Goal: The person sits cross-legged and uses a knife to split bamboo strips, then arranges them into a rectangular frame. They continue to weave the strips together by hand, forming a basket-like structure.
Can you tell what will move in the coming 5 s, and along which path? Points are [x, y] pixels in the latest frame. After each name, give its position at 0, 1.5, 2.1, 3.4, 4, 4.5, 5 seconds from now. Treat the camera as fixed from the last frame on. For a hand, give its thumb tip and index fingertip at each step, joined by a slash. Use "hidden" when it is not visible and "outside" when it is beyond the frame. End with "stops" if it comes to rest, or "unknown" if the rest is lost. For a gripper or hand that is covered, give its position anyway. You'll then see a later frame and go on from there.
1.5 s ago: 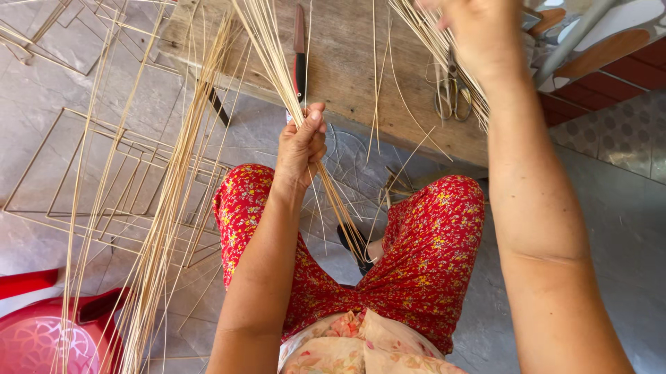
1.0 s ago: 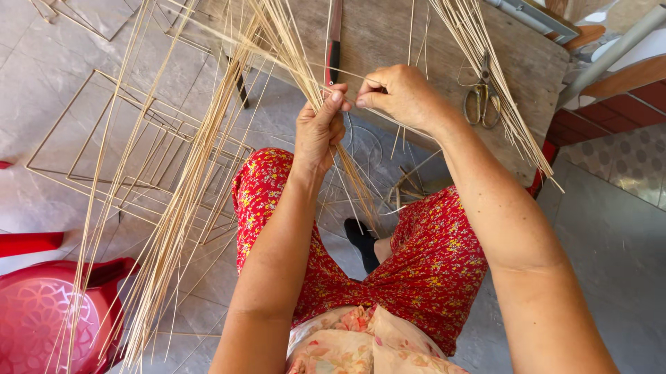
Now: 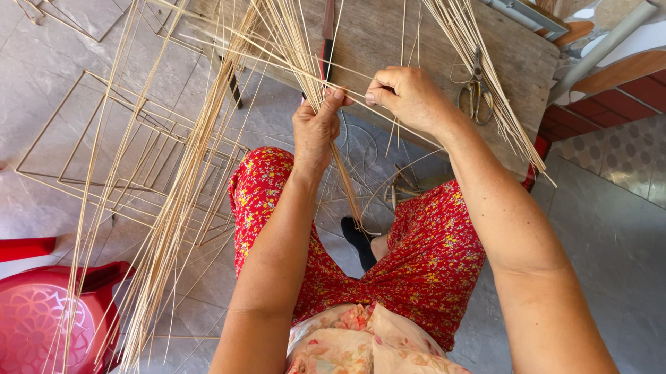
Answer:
bundle of thin bamboo strips: [313, 96] [298, 93] [321, 96] [288, 99] [331, 107] [368, 123] [346, 114]
bunch of pale bamboo strips: hidden hidden [516, 67] [516, 118] [440, 118] [416, 112] [525, 123]
left hand: [337, 93]/[342, 92] [314, 82]/[321, 79] [324, 87]/[343, 85] [292, 98]/[305, 94] [334, 115]/[335, 113] [365, 137]/[365, 139] [346, 128]/[346, 133]
right hand: [368, 94]/[370, 97] [434, 71]/[424, 69] [522, 33]/[499, 47] [512, 107]/[496, 110] [417, 117]/[413, 113] [392, 112]/[390, 115] [536, 111]/[526, 113]

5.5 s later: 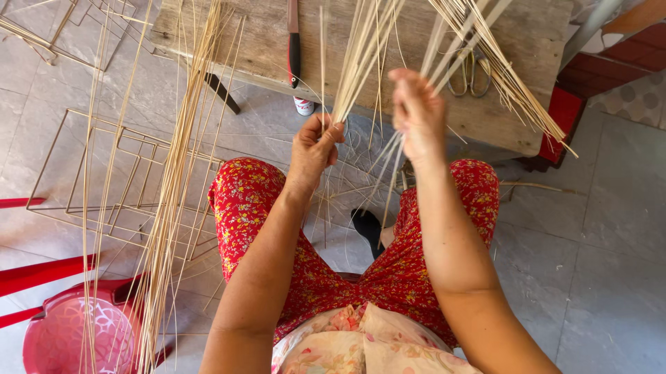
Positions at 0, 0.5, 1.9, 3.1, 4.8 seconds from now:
bundle of thin bamboo strips: [341, 106] [334, 111] [278, 84] [308, 79] [301, 88]
bunch of pale bamboo strips: [429, 85] [467, 79] hidden outside hidden
left hand: [339, 124]/[338, 126] [335, 126]/[335, 130] [279, 93]/[292, 91] [309, 96]/[312, 98] [327, 97]/[325, 78]
right hand: [413, 80]/[397, 83] [451, 67]/[444, 74] unknown

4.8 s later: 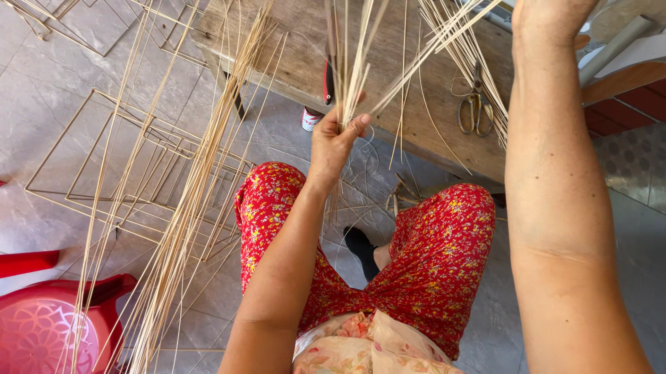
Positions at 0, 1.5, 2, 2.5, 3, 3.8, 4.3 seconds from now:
bundle of thin bamboo strips: [344, 107] [261, 114] [265, 116] [265, 115] [275, 105] [329, 93] [354, 97]
bunch of pale bamboo strips: hidden hidden hidden hidden [432, 111] [431, 28] [454, 39]
left hand: [369, 119]/[367, 102] [276, 105]/[280, 100] [283, 106]/[270, 98] [282, 103]/[272, 93] [283, 99]/[285, 88] [332, 105]/[343, 102] [350, 113]/[358, 105]

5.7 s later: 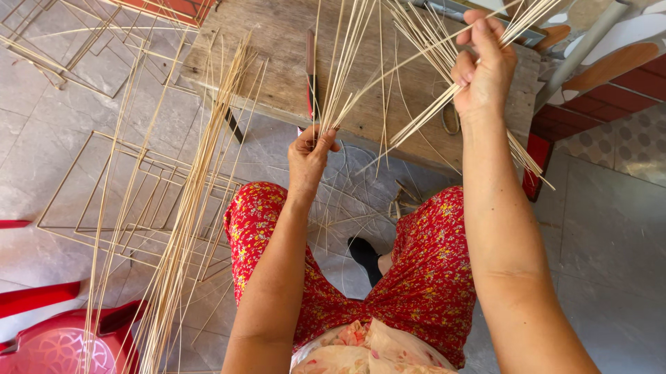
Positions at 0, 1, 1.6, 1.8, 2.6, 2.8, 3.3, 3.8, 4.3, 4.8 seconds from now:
bundle of thin bamboo strips: [329, 117] [337, 124] [335, 124] [345, 126] [332, 118] [307, 114] [290, 120] [305, 119] [337, 127] [337, 128]
bunch of pale bamboo strips: [481, 64] [515, 51] [612, 74] [492, 38] [571, 68] [491, 80] [432, 75] [465, 61] [438, 22] [395, 55]
left hand: [332, 132]/[336, 128] [339, 140]/[344, 139] [340, 139]/[345, 137] [349, 142]/[353, 143] [334, 132]/[339, 131] [313, 123]/[321, 122] [297, 121]/[305, 119] [310, 123]/[319, 121] [335, 138]/[345, 140] [337, 138]/[348, 141]
right hand: [482, 22]/[475, 18] [487, 37]/[488, 25] [631, 19]/[611, 27] [472, 53]/[471, 37] [543, 57]/[535, 61] [463, 89]/[456, 89] [413, 84]/[416, 83] [446, 50]/[437, 62] [417, 19]/[415, 19] [397, 56]/[398, 47]

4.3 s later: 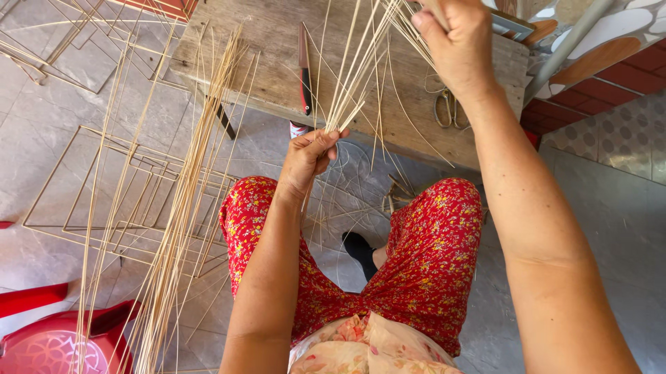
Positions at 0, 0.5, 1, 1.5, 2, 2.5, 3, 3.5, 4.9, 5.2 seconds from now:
bundle of thin bamboo strips: [335, 123] [336, 123] [281, 125] [266, 129] [271, 133] [275, 130] [283, 124] [323, 117] [286, 119] [284, 120]
bunch of pale bamboo strips: [439, 16] [394, 50] [513, 56] [635, 62] [521, 54] [510, 50] [496, 50] [518, 13] hidden [513, 69]
left hand: [334, 133]/[343, 135] [335, 133]/[347, 136] [280, 116]/[294, 119] [258, 124]/[270, 123] [263, 123]/[275, 123] [269, 122]/[281, 123] [280, 119]/[292, 121] [325, 124]/[339, 126] [288, 114]/[292, 102] [268, 110]/[269, 93]
right hand: [417, 13]/[416, 12] [397, 50]/[398, 41] [612, 1]/[624, 6] [642, 10]/[636, 20] [527, 10]/[510, 21] outside/[530, 5] [493, 11]/[487, 15] outside/[485, 9] unknown

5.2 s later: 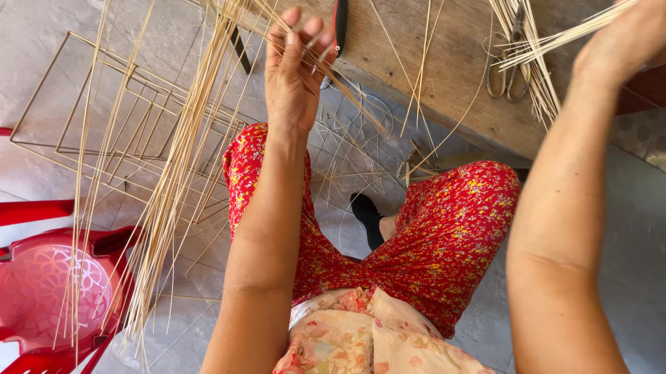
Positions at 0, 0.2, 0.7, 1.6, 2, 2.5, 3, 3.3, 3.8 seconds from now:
bundle of thin bamboo strips: [307, 52] [299, 50] [303, 54] [314, 66] [270, 72] [303, 93] [312, 92] hidden hidden
bunch of pale bamboo strips: [583, 29] [542, 33] [462, 45] [356, 80] [535, 64] [538, 67] [524, 56] [486, 44] [485, 38]
left hand: [291, 37]/[294, 16] [276, 31]/[275, 6] [288, 39]/[290, 18] [297, 47]/[301, 31] [250, 47]/[252, 37] [300, 66]/[309, 64] [318, 103]/[321, 100] [329, 84]/[315, 49] [368, 18]/[372, 19]
right hand: outside/[647, 6] [555, 12]/[540, 15] [441, 54]/[425, 73] [351, 121]/[351, 128] [540, 37]/[521, 54] [537, 41]/[520, 49] [500, 47]/[490, 53] [455, 64]/[448, 71] [469, 51]/[447, 61]

